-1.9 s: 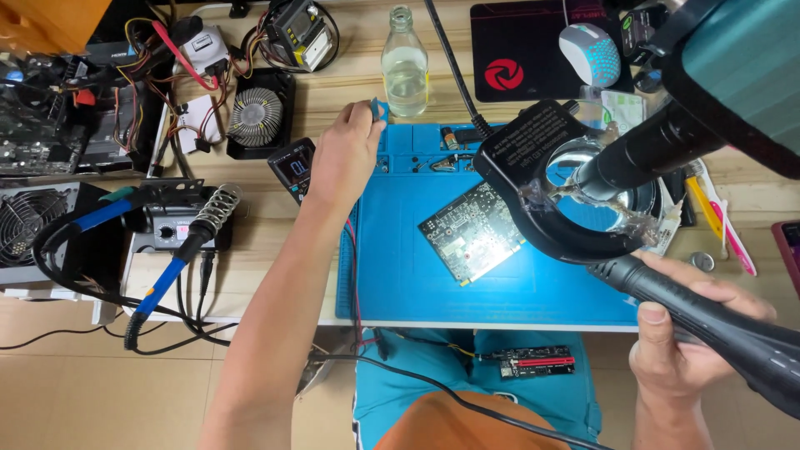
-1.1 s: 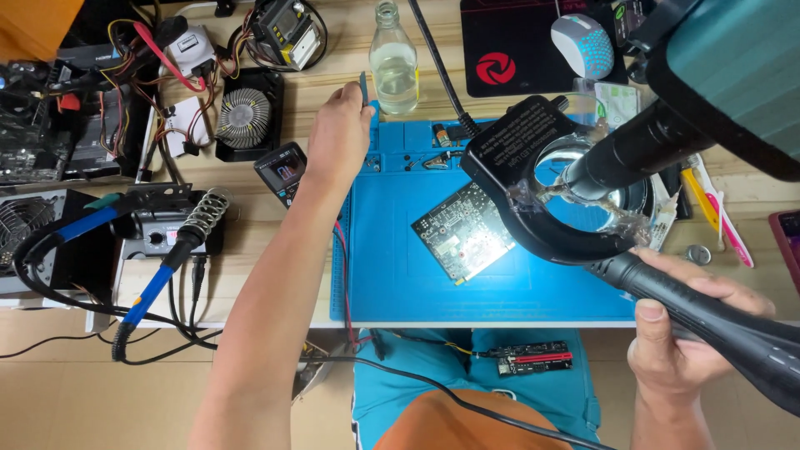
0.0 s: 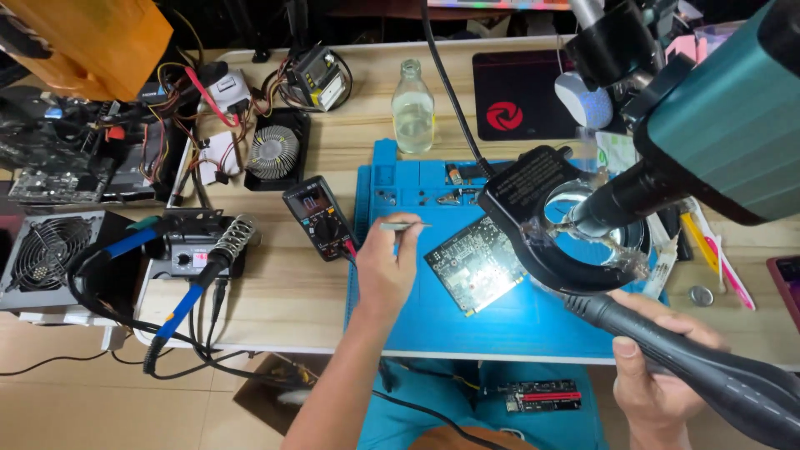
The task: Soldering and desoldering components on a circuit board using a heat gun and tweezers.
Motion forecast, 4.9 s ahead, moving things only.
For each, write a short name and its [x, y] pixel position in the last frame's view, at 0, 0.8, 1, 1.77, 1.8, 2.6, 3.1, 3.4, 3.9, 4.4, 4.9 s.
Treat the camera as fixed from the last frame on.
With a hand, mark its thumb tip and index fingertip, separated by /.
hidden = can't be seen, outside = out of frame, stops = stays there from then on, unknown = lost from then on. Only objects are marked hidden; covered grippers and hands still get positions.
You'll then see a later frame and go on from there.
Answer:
black hot air gun: [685, 356] [685, 361] [676, 359] [664, 351] [663, 352] [644, 350] [632, 367] [611, 379] [439, 370] [364, 390] [310, 412]
metal tweezers: [400, 226] [405, 236] [401, 236] [407, 235] [406, 236] [396, 238] [402, 270] [410, 274] stops
left hand: [415, 228]/[416, 223] [420, 239]/[423, 232] [417, 236]/[416, 232] [418, 239]/[417, 232] [418, 239]/[417, 231] [403, 239]/[401, 231] [389, 264]/[406, 249] [389, 274]/[406, 263] [425, 389]/[449, 382] [352, 379]/[392, 389] outside/[347, 389]
right hand: [622, 339]/[663, 321] [619, 339]/[660, 323] [615, 341]/[659, 324] [614, 339]/[660, 326] [614, 339]/[659, 326] [605, 342]/[651, 329] [594, 359]/[642, 343] [570, 372]/[623, 364] [434, 416]/[438, 413] [424, 416]/[420, 387] [411, 364]/[405, 352]

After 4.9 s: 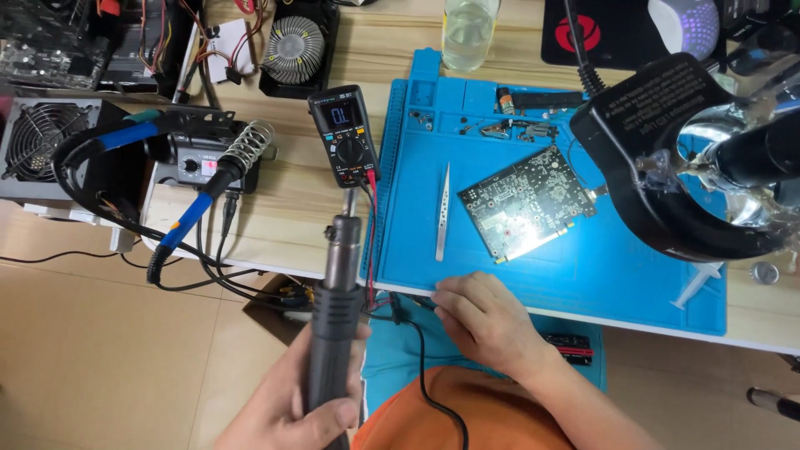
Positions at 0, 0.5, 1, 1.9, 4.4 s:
black hot air gun: [332, 350] [63, 342] [88, 201] [160, 142] [167, 149]
graphics card circuit board: [524, 204] [524, 204] [524, 204] [524, 204] [562, 184]
left hand: [360, 403]/[371, 329] [128, 406]/[106, 350] [114, 211]/[107, 179] [168, 147]/[161, 156] [499, 176]/[512, 165]

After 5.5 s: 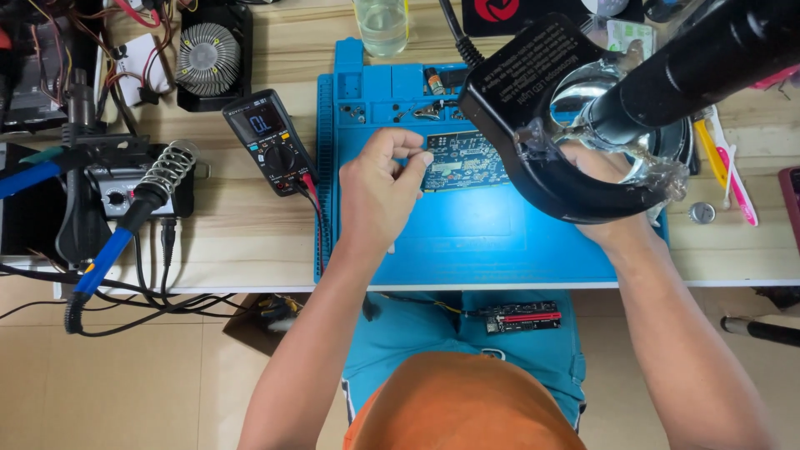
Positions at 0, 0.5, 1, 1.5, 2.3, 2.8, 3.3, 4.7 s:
metal tweezers: [391, 245] [391, 245] [391, 245] [391, 245] [371, 198] [354, 192] [335, 200] [341, 233]
graphics card circuit board: [475, 161] [474, 161] [473, 172] [481, 183] [494, 184] [493, 190] [497, 190] [477, 191]
left hand: [421, 157]/[420, 144] [417, 155]/[413, 131] [431, 185]/[416, 136] [397, 169]/[386, 137] [382, 220]/[373, 214] [379, 221]/[364, 193] [376, 213]/[370, 200] [358, 219]/[377, 226]

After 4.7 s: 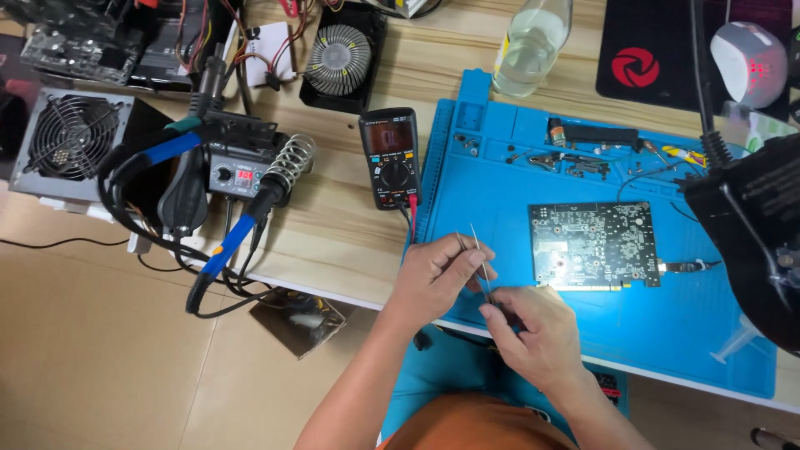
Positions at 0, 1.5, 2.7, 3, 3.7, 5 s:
metal tweezers: [482, 269] [541, 327] [509, 244] stops
white cotton swab: outside outside outside outside outside [645, 275]
left hand: [478, 252]/[490, 262] [536, 320]/[515, 323] [518, 237]/[504, 185] [548, 263]/[549, 225] [560, 283]/[559, 217] [565, 294]/[565, 221]
right hand: [486, 308]/[488, 308] [528, 318]/[544, 315] outside outside [778, 318]/[778, 319] [639, 261]/[622, 271]

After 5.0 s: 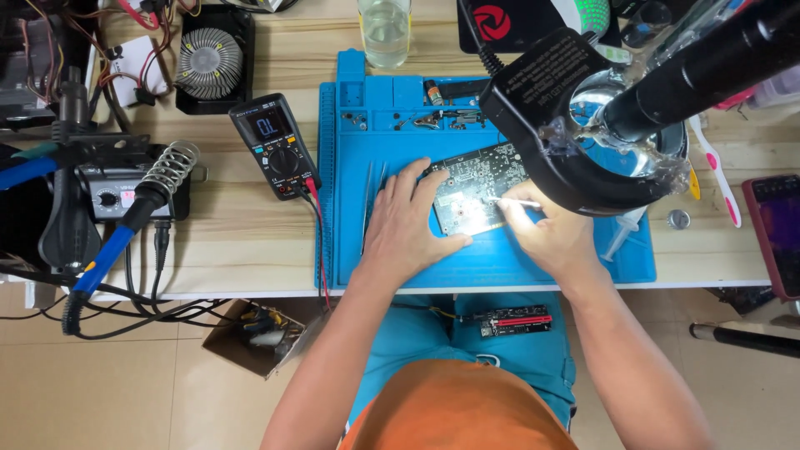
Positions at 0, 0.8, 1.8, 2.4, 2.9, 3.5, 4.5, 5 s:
white cotton swab: [519, 202] [500, 203] [501, 203] [503, 206] [502, 212] [507, 208] [510, 208] [509, 215]

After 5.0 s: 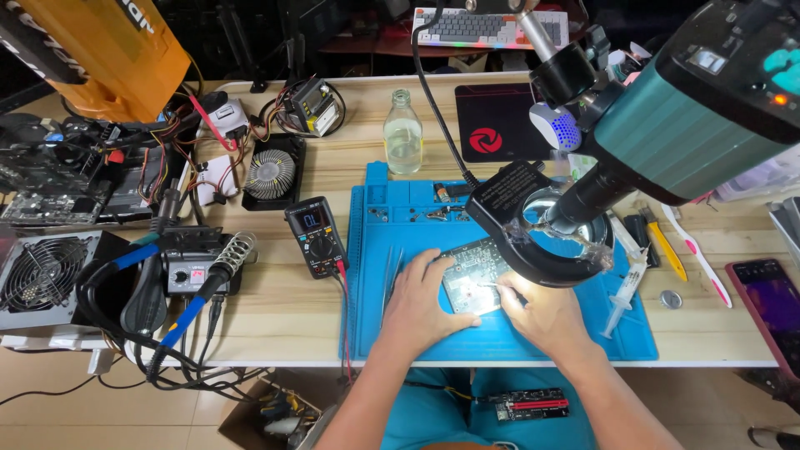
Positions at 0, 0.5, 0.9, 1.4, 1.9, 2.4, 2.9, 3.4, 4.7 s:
right hand: [510, 274]/[502, 283] [509, 271]/[500, 280] [500, 267]/[495, 275] [512, 268]/[504, 275] [513, 276]/[502, 283] [516, 273]/[501, 281] [522, 272]/[507, 276] [519, 279]/[508, 289] [527, 276]/[507, 281]

